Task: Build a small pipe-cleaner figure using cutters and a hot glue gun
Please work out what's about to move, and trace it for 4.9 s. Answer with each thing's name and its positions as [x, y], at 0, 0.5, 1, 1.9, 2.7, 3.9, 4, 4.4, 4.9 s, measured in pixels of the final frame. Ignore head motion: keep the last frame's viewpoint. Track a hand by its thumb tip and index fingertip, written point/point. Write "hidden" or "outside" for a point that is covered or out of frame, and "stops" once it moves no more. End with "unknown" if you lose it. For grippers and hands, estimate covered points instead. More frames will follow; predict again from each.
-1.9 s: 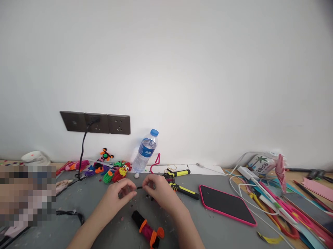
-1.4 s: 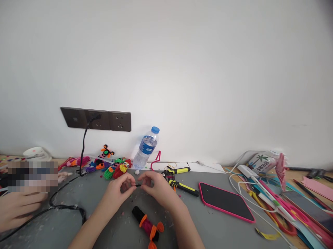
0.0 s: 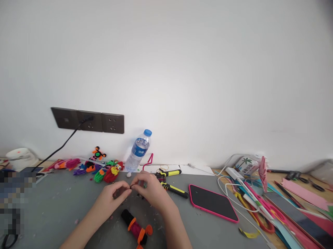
short black pipe-cleaner piece: [131, 187] [127, 182] stops
yellow and black cutting pliers: [167, 181] [163, 180] [168, 175] [170, 190] [184, 153] [157, 178] [155, 180] [154, 186] [153, 189]
bent magenta pipe cleaner: [147, 163] [147, 163] [143, 169] [141, 189] stops
left hand: [131, 190]/[130, 195] [128, 185]/[126, 191] [125, 182]/[122, 187] [128, 183]/[123, 190] [127, 184]/[124, 188] [127, 184]/[124, 187] [126, 185]/[124, 188] [126, 186]/[123, 189] [127, 183]/[124, 187]
right hand: [135, 188]/[132, 190] [171, 191]/[169, 185] [175, 179]/[173, 181] [176, 192]/[178, 195] [194, 168]/[200, 182] [161, 189]/[156, 190] [159, 192]/[154, 190] [162, 197]/[160, 197] [163, 200]/[160, 200]

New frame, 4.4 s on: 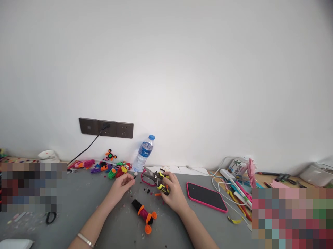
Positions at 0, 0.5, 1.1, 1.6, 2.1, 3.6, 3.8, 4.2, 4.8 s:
yellow and black cutting pliers: [159, 181] [157, 183] [156, 182] [156, 186] [156, 187] [156, 188] stops
right hand: [165, 190]/[163, 189] [165, 193]/[163, 192] [164, 193]/[159, 177] [164, 196]/[158, 181] [163, 196]/[158, 185] [163, 196]/[159, 188] stops

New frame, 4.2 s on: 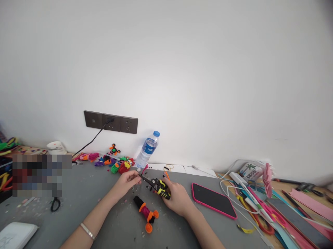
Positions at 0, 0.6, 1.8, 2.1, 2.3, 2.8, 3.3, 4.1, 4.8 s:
short black pipe-cleaner piece: [139, 174] [139, 174] [140, 176] [140, 177] [139, 178] [139, 181] [139, 177] stops
left hand: [142, 176]/[139, 182] [141, 176]/[139, 182] [142, 178]/[140, 185] [142, 179]/[140, 185] [143, 180]/[139, 186] [143, 185]/[140, 191] [141, 178]/[139, 180] stops
right hand: [166, 196]/[160, 186] [166, 197]/[161, 187] [169, 198]/[163, 190] [170, 199]/[164, 192] [170, 200]/[164, 193] [170, 200]/[167, 196] [169, 200]/[162, 189] [166, 196]/[160, 179] [165, 198]/[162, 191]

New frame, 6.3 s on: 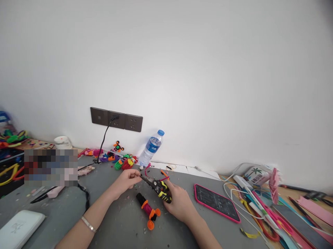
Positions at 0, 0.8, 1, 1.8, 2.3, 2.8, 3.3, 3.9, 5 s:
yellow and black cutting pliers: [160, 189] [161, 187] [160, 187] [161, 188] [160, 190] [164, 189] [163, 189] [163, 188] [199, 180]
left hand: [144, 177]/[139, 179] [144, 175]/[139, 180] [144, 175]/[139, 180] [145, 176]/[138, 180] [144, 178]/[136, 182] [138, 172]/[131, 177] [137, 177]/[136, 178] [144, 180]/[138, 186] [136, 171]/[137, 170]
right hand: [168, 201]/[162, 188] [170, 200]/[163, 188] [170, 199]/[162, 188] [170, 200]/[166, 194] [169, 200]/[165, 194] [172, 200]/[165, 182] [175, 197]/[166, 179] [174, 194]/[165, 175] [201, 170]/[186, 171]

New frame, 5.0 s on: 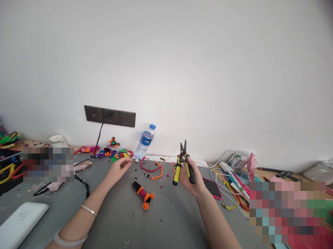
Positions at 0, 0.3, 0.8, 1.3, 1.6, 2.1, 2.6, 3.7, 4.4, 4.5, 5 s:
orange, magenta and black pipe-cleaner figure: [143, 194] [143, 194] [143, 194] [143, 194] [143, 194] [143, 194] [143, 194] [143, 193] [146, 172] [138, 159] [133, 152]
yellow and black cutting pliers: [183, 163] [173, 168] [167, 171] [167, 173] stops
left hand: [132, 163]/[133, 162] [132, 168]/[137, 158] [131, 170]/[138, 160] [133, 168]/[138, 162] [133, 168]/[139, 164] [136, 175]/[138, 166] [137, 178]/[139, 169] [139, 181]/[135, 179] [138, 172]/[137, 170] [135, 163]/[132, 162] [134, 159]/[128, 160]
right hand: [187, 157]/[176, 160] [170, 169]/[176, 161] [167, 175]/[173, 163] [165, 175]/[170, 164] [165, 175]/[169, 165] [165, 175]/[167, 166] [165, 175]/[167, 167] [162, 177]/[161, 170] [167, 176]/[167, 167] [166, 176]/[167, 167] [134, 191]/[125, 184]

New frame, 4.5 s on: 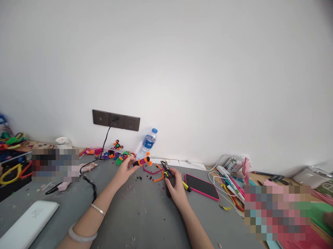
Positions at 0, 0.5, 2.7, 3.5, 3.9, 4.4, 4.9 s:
orange, magenta and black pipe-cleaner figure: [142, 161] [138, 155] [142, 154] [141, 156] [142, 157] [154, 172] [154, 180]
pale pink hot glue gun: [73, 177] [73, 177] [149, 154] [163, 167] [160, 172] [176, 172] [175, 170]
left hand: [140, 165]/[136, 164] [138, 161]/[133, 162] [141, 162]/[136, 158] [142, 163]/[139, 162] [144, 164]/[140, 163] [151, 178]/[146, 175] [146, 190]/[148, 183]
right hand: [168, 178]/[169, 169] [141, 191]/[132, 183] [138, 166]/[140, 160] [159, 171]/[154, 168] [155, 175]/[150, 178] [168, 175]/[162, 181] [167, 174]/[161, 182]

